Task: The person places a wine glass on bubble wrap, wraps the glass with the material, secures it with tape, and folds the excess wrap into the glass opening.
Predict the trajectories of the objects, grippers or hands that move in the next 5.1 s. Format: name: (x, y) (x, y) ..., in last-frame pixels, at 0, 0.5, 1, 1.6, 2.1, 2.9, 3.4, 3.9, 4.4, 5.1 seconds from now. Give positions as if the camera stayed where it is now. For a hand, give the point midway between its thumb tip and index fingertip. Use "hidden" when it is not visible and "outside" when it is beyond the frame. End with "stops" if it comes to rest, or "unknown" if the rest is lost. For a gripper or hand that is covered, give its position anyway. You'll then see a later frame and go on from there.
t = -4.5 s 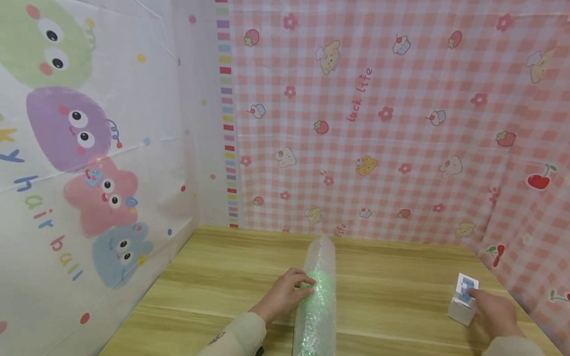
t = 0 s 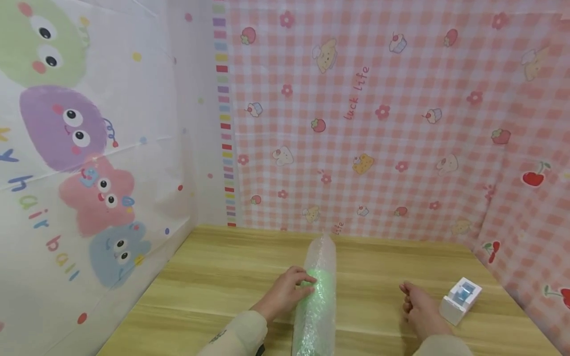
piece of clear tape: (401, 286) (364, 272) (350, 271) (334, 271) (330, 273) (325, 275) stops
left hand: (313, 281) (317, 281) (319, 282) (323, 283) stops
right hand: (396, 281) (359, 269) (345, 267) (332, 270) (328, 271) (325, 274) stops

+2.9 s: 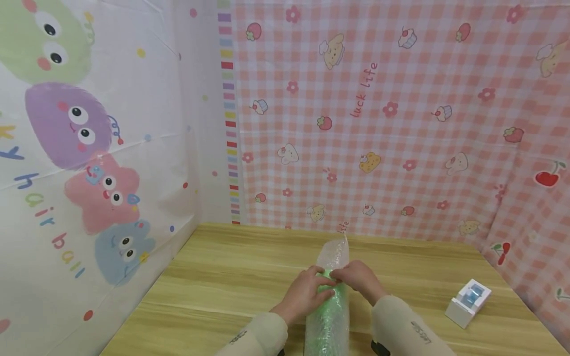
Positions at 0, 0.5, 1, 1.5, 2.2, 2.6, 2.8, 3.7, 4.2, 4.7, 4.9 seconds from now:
piece of clear tape: (330, 275) (331, 275) (331, 274) (331, 275) (331, 277) (333, 278) (335, 279) (341, 285) hidden hidden hidden
left hand: (332, 284) (331, 284) (331, 284) (332, 284) (330, 284) (330, 284) (330, 284) (329, 283) (328, 282) (327, 274) (324, 274)
right hand: (331, 274) (332, 273) (332, 273) (333, 275) (332, 277) (334, 278) (335, 279) (343, 287) (341, 278) (335, 278) (336, 278)

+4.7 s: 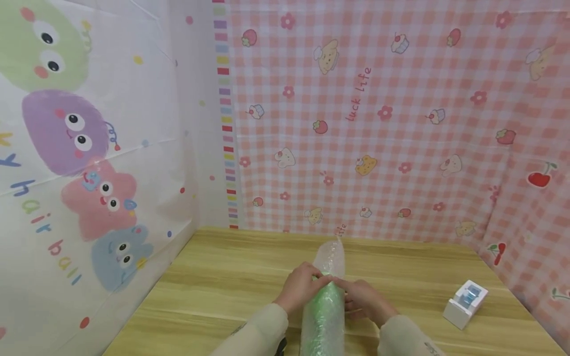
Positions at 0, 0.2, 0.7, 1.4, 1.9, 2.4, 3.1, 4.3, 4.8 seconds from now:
green glass in bubble wrap: (324, 301) (324, 300) (325, 300) (323, 281) (326, 269) (325, 255) (324, 258) (321, 263) (325, 263)
left hand: (325, 277) (321, 277) (319, 279) (316, 252) (318, 239) (319, 239) (317, 243) (313, 225) (322, 244)
right hand: (333, 281) (333, 280) (333, 281) (331, 255) (330, 241) (330, 239) (328, 239) (321, 243) (326, 240)

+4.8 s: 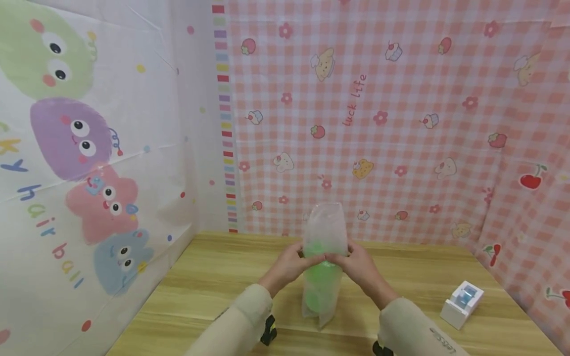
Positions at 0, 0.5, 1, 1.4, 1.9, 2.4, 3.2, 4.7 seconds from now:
green glass in bubble wrap: (323, 264) (323, 265) (326, 260) (326, 262) (325, 267) (321, 270) (324, 271) (324, 276)
right hand: (324, 242) (327, 245) (329, 239) (329, 241) (329, 243) (325, 251) (331, 256) (323, 256)

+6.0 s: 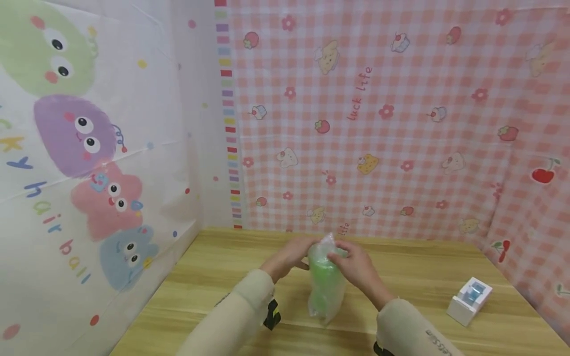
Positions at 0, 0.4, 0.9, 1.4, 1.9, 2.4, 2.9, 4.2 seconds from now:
left hand: (320, 238) (321, 241) (321, 247) (319, 251) (321, 249) (322, 254) (322, 250) (328, 252)
right hand: (326, 246) (326, 248) (327, 243) (326, 242) (330, 245) (330, 247) (332, 245) (339, 259)

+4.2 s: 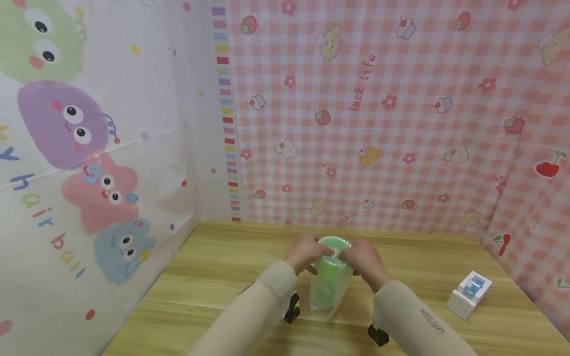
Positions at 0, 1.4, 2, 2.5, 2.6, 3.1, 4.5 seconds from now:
left hand: (328, 246) (326, 244) (331, 241) (329, 256) (328, 254) (325, 253) (324, 273)
right hand: (339, 254) (342, 247) (341, 245) (340, 244) (336, 241) (332, 249) (331, 271)

